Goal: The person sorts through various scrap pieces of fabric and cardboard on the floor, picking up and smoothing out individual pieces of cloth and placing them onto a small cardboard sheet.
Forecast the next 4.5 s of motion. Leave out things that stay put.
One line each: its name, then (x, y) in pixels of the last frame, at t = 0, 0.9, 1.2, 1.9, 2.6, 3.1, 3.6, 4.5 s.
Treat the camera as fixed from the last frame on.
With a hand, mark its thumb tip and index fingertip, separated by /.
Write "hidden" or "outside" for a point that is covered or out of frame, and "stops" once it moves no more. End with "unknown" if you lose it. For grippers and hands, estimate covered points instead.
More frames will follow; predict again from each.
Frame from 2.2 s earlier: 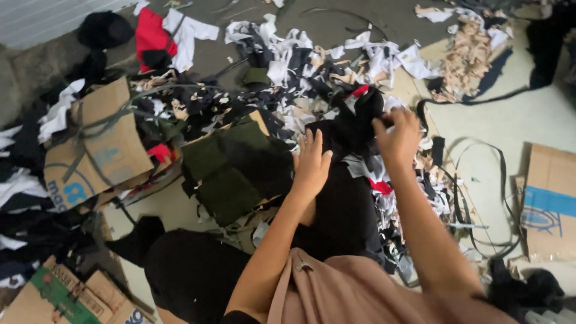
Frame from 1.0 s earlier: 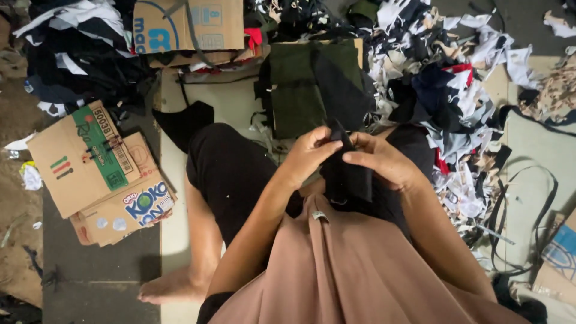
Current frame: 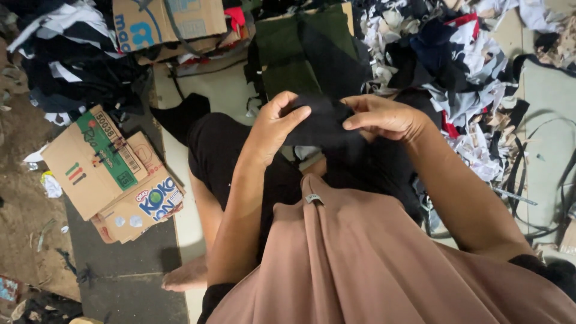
black fabric piece: (322, 124) (318, 96) (340, 105) (330, 88) (332, 64) (330, 44) stops
black fabric piece: hidden hidden hidden hidden (425, 95) (425, 95) (425, 136) (329, 102)
left hand: (309, 110)/(304, 106) (306, 92)/(313, 85) (329, 97)/(334, 67) (313, 71)/(308, 47) (317, 87)/(310, 59) (391, 94)/(388, 59) (432, 107)/(420, 101) (330, 130)/(330, 120)
right hand: (347, 127)/(334, 115) (315, 103)/(322, 93) (334, 92)/(342, 90) (336, 56)/(345, 38) (320, 86)/(322, 59) (439, 95)/(460, 80) (434, 117)/(425, 121) (325, 72)/(330, 43)

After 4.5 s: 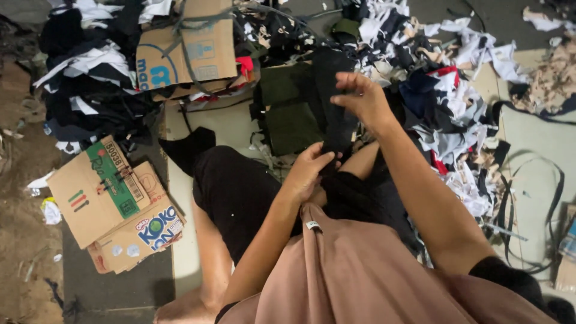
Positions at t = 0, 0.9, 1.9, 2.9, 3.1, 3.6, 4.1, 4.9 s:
black fabric piece: (339, 126) (344, 102) (345, 96) stops
navy blue fabric piece: (418, 92) (418, 92) (424, 88) (381, 124) (358, 99) (297, 74) (295, 65) (305, 64)
left hand: (337, 154)/(336, 145) (328, 149)/(326, 152) (411, 124)/(408, 118) (366, 140)/(365, 132) (325, 121)/(326, 109) (262, 82)/(264, 72) (288, 91)/(277, 69) (412, 113)/(415, 91)
right hand: (333, 101)/(338, 76) (297, 104)/(304, 73) (417, 118)/(422, 109) (398, 124)/(401, 116) (384, 94)/(391, 88) (328, 70)/(332, 69) (297, 84)/(298, 56) (423, 106)/(430, 102)

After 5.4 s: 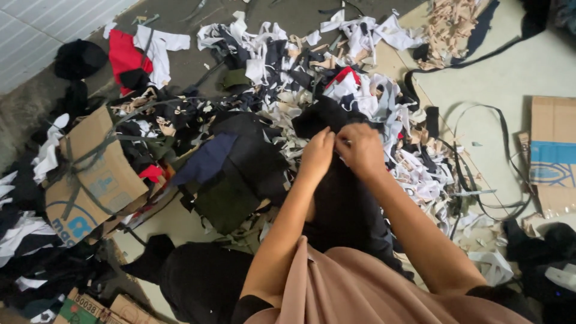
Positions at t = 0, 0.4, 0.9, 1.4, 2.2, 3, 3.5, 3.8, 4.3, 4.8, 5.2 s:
large black fabric piece: (331, 121) (305, 159) (232, 195) (191, 199) (161, 188) (197, 154) (208, 171) stops
light gray fabric piece: (351, 136) (351, 136) (351, 136) (351, 136) (351, 136) (351, 136) (351, 136) (370, 129) (346, 163) (263, 256) (205, 253)
left hand: (332, 130)/(329, 127) (313, 153)/(311, 141) (232, 196)/(231, 184) (204, 208)/(204, 198) (219, 193)/(190, 187) (253, 171)/(230, 155) (353, 143)/(346, 115) (363, 145)/(356, 125) (332, 181)/(329, 170) (276, 233)/(260, 193) (194, 230)/(201, 217)
right hand: (334, 140)/(338, 139) (321, 153)/(315, 129) (257, 135)/(260, 138) (226, 132)/(240, 134) (179, 179)/(168, 159) (213, 153)/(200, 135) (366, 124)/(371, 106) (375, 127)/(378, 126) (328, 199)/(332, 196) (272, 235)/(273, 234) (266, 199)/(257, 196)

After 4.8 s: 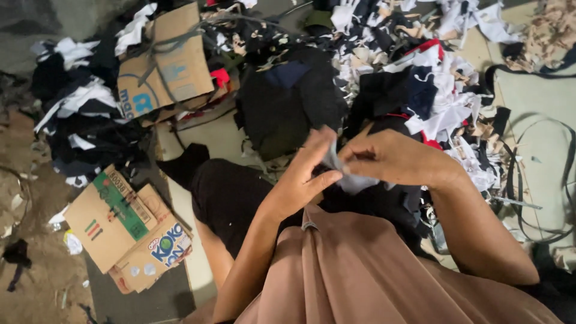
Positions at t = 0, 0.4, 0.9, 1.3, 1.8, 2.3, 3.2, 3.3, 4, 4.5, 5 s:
light gray fabric piece: (349, 173) (302, 151) (302, 103) (287, 123) (296, 127) (298, 124) (285, 120) (285, 119) (271, 100) stops
small white fabric scrap: (299, 184) (299, 184) (299, 184) (299, 184) (299, 184) (299, 184) (299, 184) (299, 184) (299, 184) (286, 163) (258, 120)
left hand: (340, 174)/(334, 134) (268, 143)/(278, 135) (245, 115)/(252, 108) (230, 123)/(234, 115) (260, 131)/(251, 117) (256, 130)/(248, 116) (275, 120)/(256, 106) (275, 118)/(255, 103) (258, 139)/(239, 131) (289, 172)/(287, 154) (247, 132)/(250, 119)
right hand: (343, 170)/(341, 172) (345, 137)/(336, 132) (360, 87)/(349, 94) (325, 88)/(325, 87) (317, 81)/(317, 80) (266, 107)/(266, 105) (289, 102)/(292, 78) (283, 108)/(286, 84) (289, 161)/(288, 160) (289, 148)/(287, 152) (282, 115)/(280, 110)

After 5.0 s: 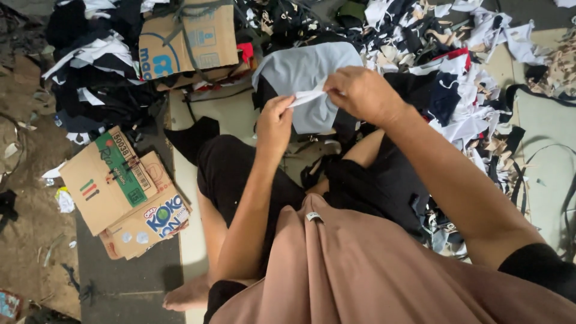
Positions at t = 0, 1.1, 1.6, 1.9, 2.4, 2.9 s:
small white fabric scrap: (309, 95) (343, 99) (331, 101) stops
small black fabric piece: hidden hidden (418, 122) (385, 153) (351, 148) (315, 111)
left hand: (291, 107)/(294, 95) (350, 129)/(339, 104) (391, 132)/(385, 105) (396, 142)/(390, 138) (353, 145)/(343, 135) (296, 114)/(295, 108)
right hand: (330, 95)/(329, 89) (362, 112)/(360, 105) (415, 117)/(422, 111) (378, 165)/(385, 154) (358, 152)/(364, 143) (333, 105)/(340, 96)

